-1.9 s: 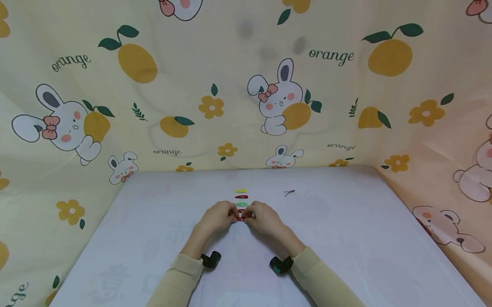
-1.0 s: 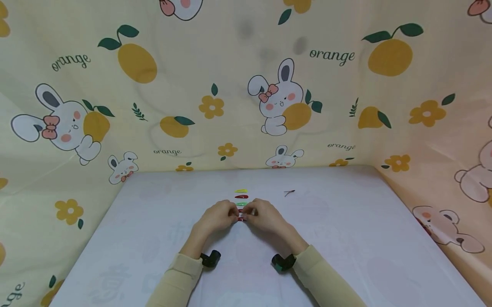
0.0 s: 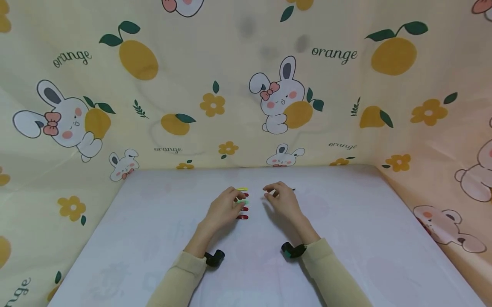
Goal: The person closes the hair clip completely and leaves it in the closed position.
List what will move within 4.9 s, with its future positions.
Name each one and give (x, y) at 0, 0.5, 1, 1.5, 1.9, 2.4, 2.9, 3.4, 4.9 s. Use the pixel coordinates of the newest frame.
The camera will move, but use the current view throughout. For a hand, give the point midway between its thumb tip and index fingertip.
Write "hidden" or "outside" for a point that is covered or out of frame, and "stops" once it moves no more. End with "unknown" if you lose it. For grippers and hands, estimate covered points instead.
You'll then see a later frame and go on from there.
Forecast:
dark red snap hair clip: (294, 190) (294, 190) (290, 191) (291, 193) (289, 192) (289, 189) (286, 186) (280, 180) (253, 184)
left hand: (249, 202) (256, 198) (267, 194) (279, 191) (285, 190) (288, 188) (286, 187) (280, 180) (255, 183)
right hand: (269, 192) (289, 188) (296, 189) (298, 191) (297, 191) (297, 188) (292, 186) (288, 179) (263, 183)

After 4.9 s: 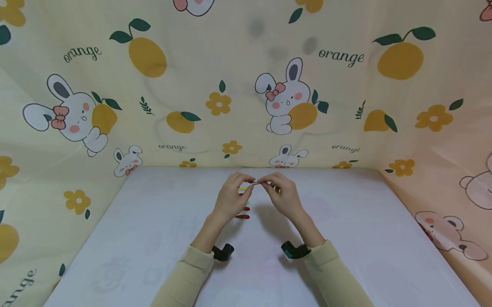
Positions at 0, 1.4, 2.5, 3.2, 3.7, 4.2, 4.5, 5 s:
dark red snap hair clip: (256, 183) (253, 189) (253, 187) (250, 188) (247, 198) (244, 212) (243, 218) (242, 223)
left hand: (258, 183) (253, 188) (254, 187) (248, 189) (247, 199) (243, 213) (243, 219) (242, 223)
right hand: (265, 183) (261, 189) (262, 187) (256, 190) (254, 200) (252, 214) (251, 219) (251, 223)

